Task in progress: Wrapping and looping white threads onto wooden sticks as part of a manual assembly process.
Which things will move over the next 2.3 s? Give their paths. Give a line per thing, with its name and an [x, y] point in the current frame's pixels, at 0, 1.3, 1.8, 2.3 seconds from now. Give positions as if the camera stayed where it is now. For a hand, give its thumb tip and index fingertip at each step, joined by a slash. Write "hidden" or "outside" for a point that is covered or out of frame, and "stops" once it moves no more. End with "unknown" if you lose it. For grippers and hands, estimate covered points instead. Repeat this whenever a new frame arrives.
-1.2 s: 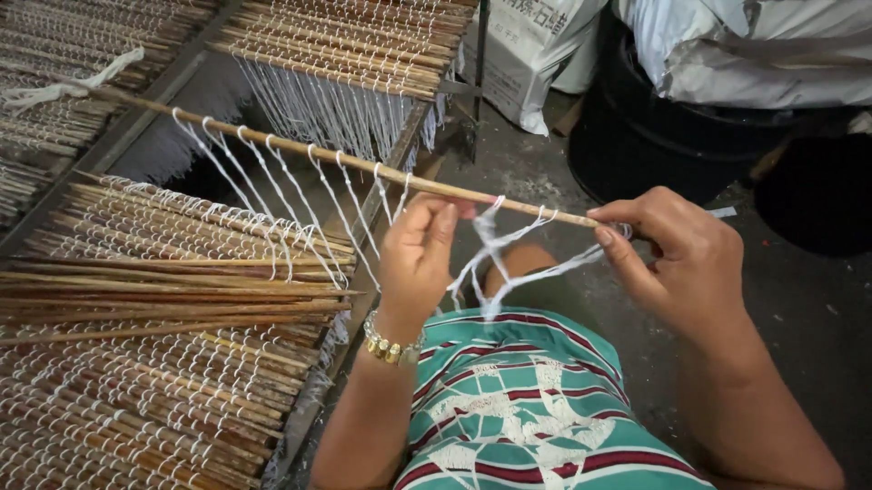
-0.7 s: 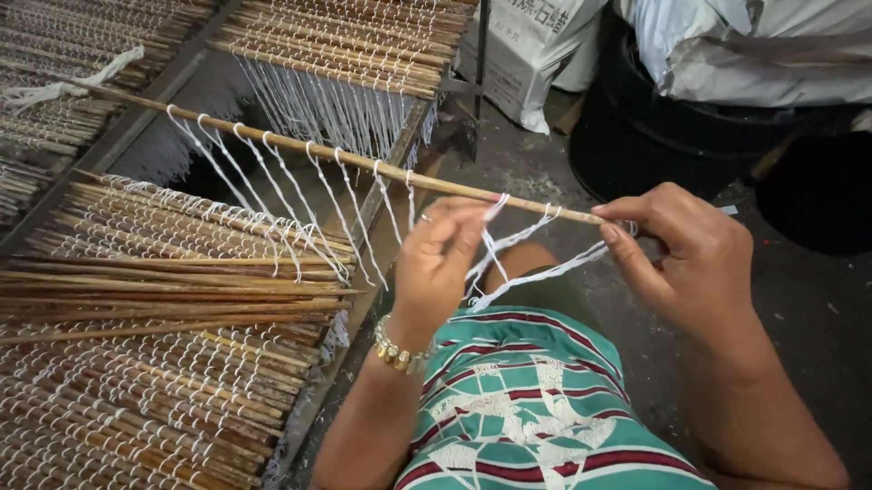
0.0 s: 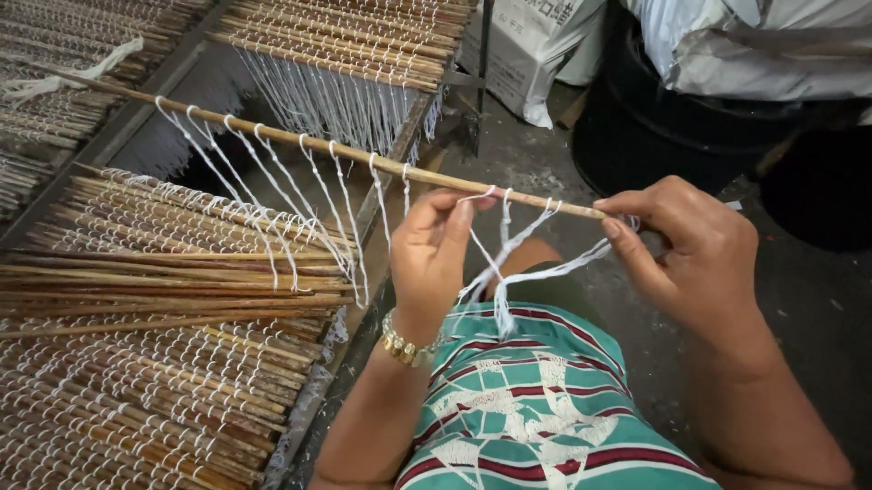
wooden stick with looped white threads: [346, 151] [334, 147] [380, 48] [339, 150]
bunch of loose white threads: [548, 274] [528, 270] [553, 231] [550, 221]
left hand: [472, 209]/[482, 200] [408, 200]/[425, 207] [413, 252]/[432, 278] [491, 188]/[525, 165]
right hand: [608, 214]/[598, 210] [572, 206]/[565, 199] [617, 108]/[619, 102] [574, 203]/[559, 186]

